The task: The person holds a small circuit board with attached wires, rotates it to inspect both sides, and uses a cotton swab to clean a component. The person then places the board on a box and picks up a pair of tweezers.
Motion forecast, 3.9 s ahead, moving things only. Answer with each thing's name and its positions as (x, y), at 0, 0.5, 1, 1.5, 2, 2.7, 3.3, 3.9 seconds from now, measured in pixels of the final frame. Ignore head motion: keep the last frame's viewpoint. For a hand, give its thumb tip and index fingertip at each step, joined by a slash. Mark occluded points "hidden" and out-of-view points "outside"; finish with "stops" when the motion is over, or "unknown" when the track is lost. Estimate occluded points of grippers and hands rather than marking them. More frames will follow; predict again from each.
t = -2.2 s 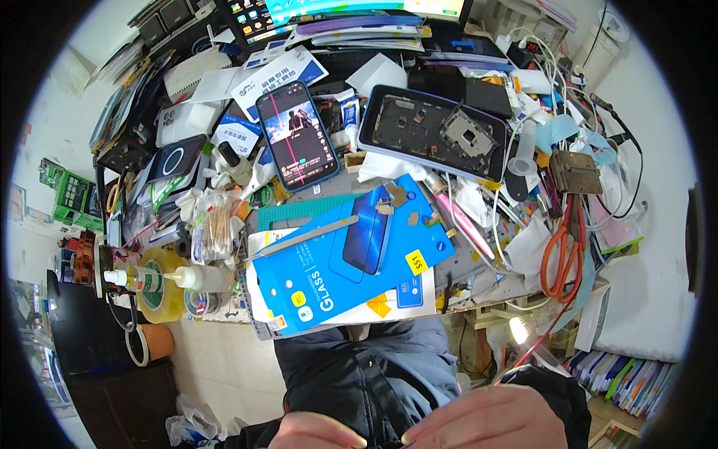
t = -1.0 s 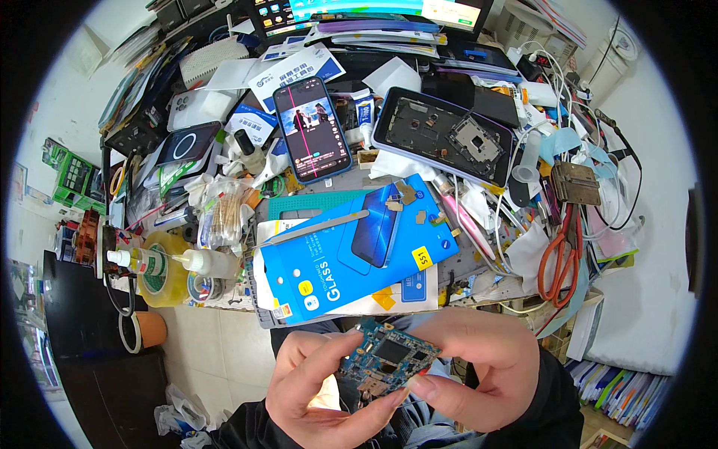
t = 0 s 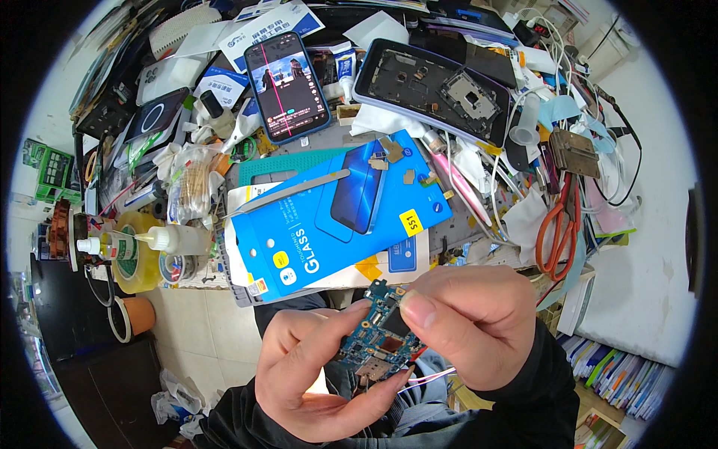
small blue circuit board: (379, 335) (379, 335) (387, 341) (391, 344) (390, 344) (389, 346) hidden hidden
red wire lead with clip: (417, 355) (422, 369) hidden hidden hidden hidden (537, 313) (539, 327)
left hand: (385, 378)/(345, 305) (387, 374)/(348, 299) (385, 385)/(338, 308) (379, 394)/(334, 318) (379, 395)/(337, 317) (386, 392)/(343, 314) outside outside
right hand: (411, 303)/(422, 343) (407, 314)/(406, 335) (394, 358)/(400, 352) (401, 359)/(406, 364) (396, 361)/(415, 369) (395, 366)/(418, 370) outside outside

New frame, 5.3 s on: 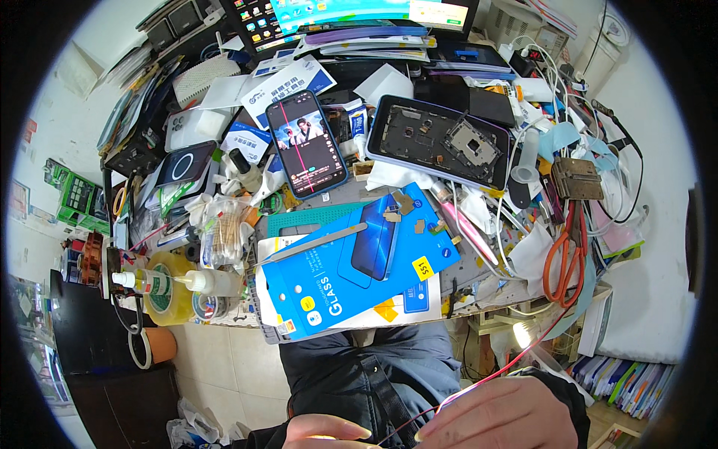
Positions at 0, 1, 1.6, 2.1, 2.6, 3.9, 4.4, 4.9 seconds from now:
small blue circuit board: hidden hidden hidden hidden hidden hidden (385, 427) (379, 365)
red wire lead with clip: (477, 384) (457, 392) (515, 365) (525, 364) (529, 361) (538, 362) (542, 347) (413, 387)
left hand: outside outside outside outside outside outside (403, 438)/(373, 393) (389, 403)/(347, 345)
right hand: outside outside outside outside outside outside (435, 433)/(399, 441) (420, 382)/(415, 374)

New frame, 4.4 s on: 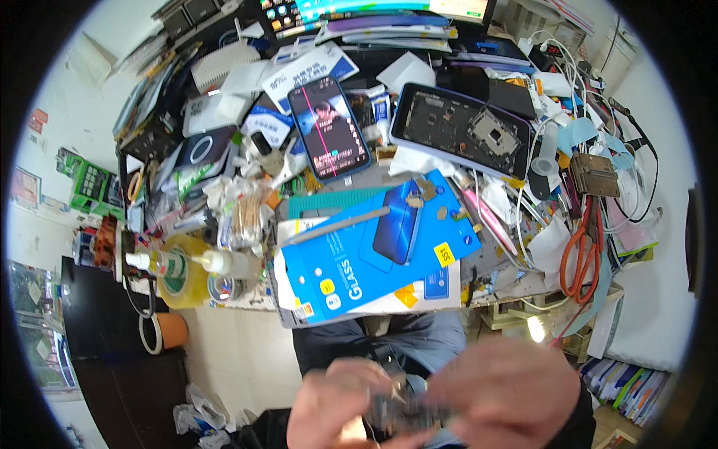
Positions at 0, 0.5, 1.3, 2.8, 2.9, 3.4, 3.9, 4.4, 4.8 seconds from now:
small blue circuit board: (404, 413) (398, 349) (397, 344) (402, 346) (403, 346) (401, 347) (390, 330) (390, 323) (386, 320)
red wire lead with clip: (564, 332) (435, 372) (437, 360) (440, 365) (441, 365) (444, 361) (466, 341) (441, 372) (420, 381)
left hand: (418, 427)/(394, 377) (405, 390)/(367, 328) (404, 383)/(361, 321) (405, 391)/(366, 326) (406, 390)/(368, 325) (404, 387)/(362, 321) (404, 375)/(360, 313) (406, 354)/(365, 312) (404, 347)/(365, 311)
right hand: (456, 419)/(421, 426) (441, 367)/(436, 359) (434, 374)/(422, 346) (431, 379)/(430, 363) (431, 378)/(430, 362) (433, 376)/(434, 358) (454, 364)/(452, 338) (398, 378)/(403, 356) (401, 366)/(404, 356)

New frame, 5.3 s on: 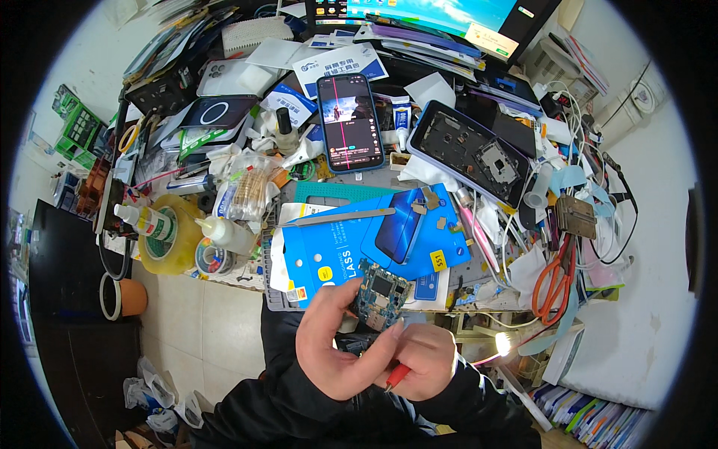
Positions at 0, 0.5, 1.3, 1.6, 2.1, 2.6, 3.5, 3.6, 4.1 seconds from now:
small blue circuit board: (380, 297) (372, 260) (368, 251) stops
red wire lead with clip: (397, 375) (343, 348) (392, 324) stops
metal tweezers: (342, 217) (342, 217) (357, 207) (342, 205) (491, 298) (416, 316) (462, 330) (456, 337) (430, 322)
left hand: (392, 327)/(362, 280) (355, 287)/(361, 241) (305, 230)/(324, 206) (307, 231)/(318, 212) (378, 354)/(371, 313) (383, 336)/(362, 272) (378, 352)/(373, 313) (363, 352)/(367, 329) (324, 347)/(317, 328)
right hand: (371, 369)/(384, 356) (367, 400)/(356, 371) (326, 447)/outside (369, 404)/(340, 365) (462, 308)/(443, 308) (402, 323)/(400, 295) (414, 334)/(420, 315) (419, 342)/(418, 322) (439, 322)/(420, 307)

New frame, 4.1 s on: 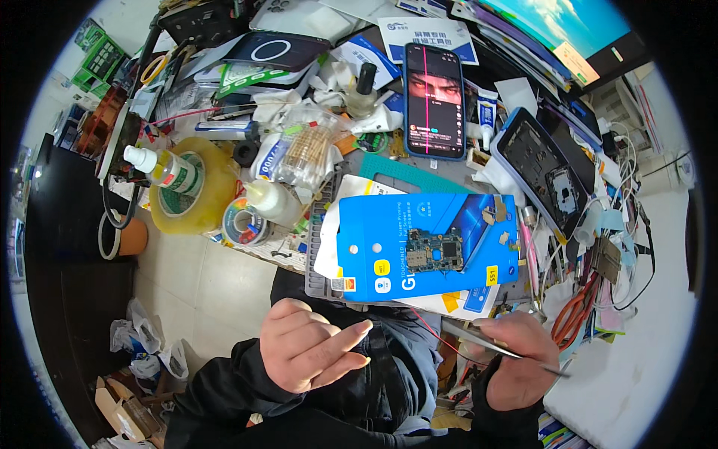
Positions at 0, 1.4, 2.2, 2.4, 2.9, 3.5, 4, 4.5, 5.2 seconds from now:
metal tweezers: (499, 349) (334, 115) (333, 111) (362, 107) (402, 171) (461, 293) (423, 305) (433, 287) (480, 173)
clear bag of cotton swabs: (303, 152) (314, 158) (318, 153) (319, 136) (374, 290) (376, 303) (366, 304) (366, 299) (377, 185)
left hand: (361, 344)/(365, 327) (302, 353)/(297, 325) (323, 337)/(323, 313) (324, 330)/(322, 294) (363, 305)/(378, 291) (360, 313)/(380, 298) (358, 314)/(374, 306) (347, 310)/(361, 304) (298, 283)/(351, 259)
right hand: (504, 350)/(483, 327) (323, 151)/(337, 106) (321, 152)/(351, 130) (337, 140)/(371, 130) (406, 321)/(417, 293) (420, 307)/(415, 282) (406, 312)/(406, 296) (409, 294)/(413, 274) (420, 190)/(423, 183)

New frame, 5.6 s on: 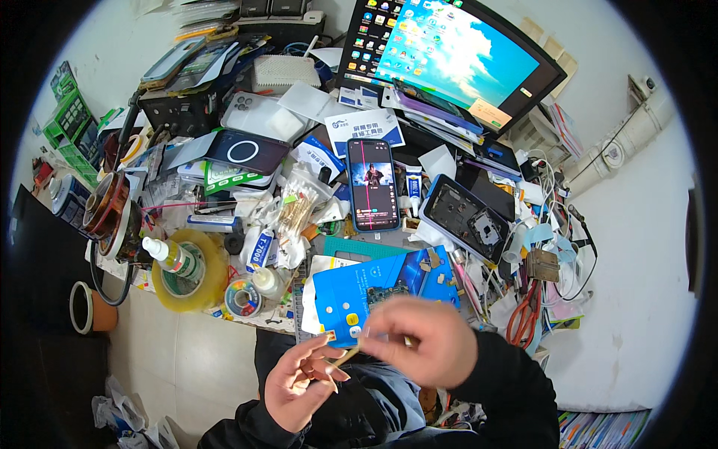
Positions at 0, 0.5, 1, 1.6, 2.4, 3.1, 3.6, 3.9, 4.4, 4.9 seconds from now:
metal tweezers: (387, 336) (398, 369) (407, 369) (407, 373) (413, 373) (423, 374) (479, 341) (473, 343) (434, 350) (416, 358)
wooden cotton swab: (344, 358) (375, 372) (382, 375) (382, 380) (389, 376) (400, 361) (353, 271) hidden hidden hidden
left hand: (330, 380)/(329, 345) (373, 386)/(373, 373) (377, 384)/(379, 372) (380, 392)/(379, 377) (373, 384)/(379, 381) (387, 375)/(391, 372) (338, 289)/(339, 279) (389, 340)/(399, 311) (390, 376)/(404, 356) (361, 369)/(368, 353)
right hand: (370, 342)/(373, 333) (397, 374)/(397, 368) (408, 375)/(406, 368) (411, 379)/(408, 372) (415, 375)/(408, 364) (418, 361)/(428, 350) (450, 337)/(450, 326) (444, 350)/(433, 342) (408, 366)/(398, 364) (392, 369)/(375, 364)

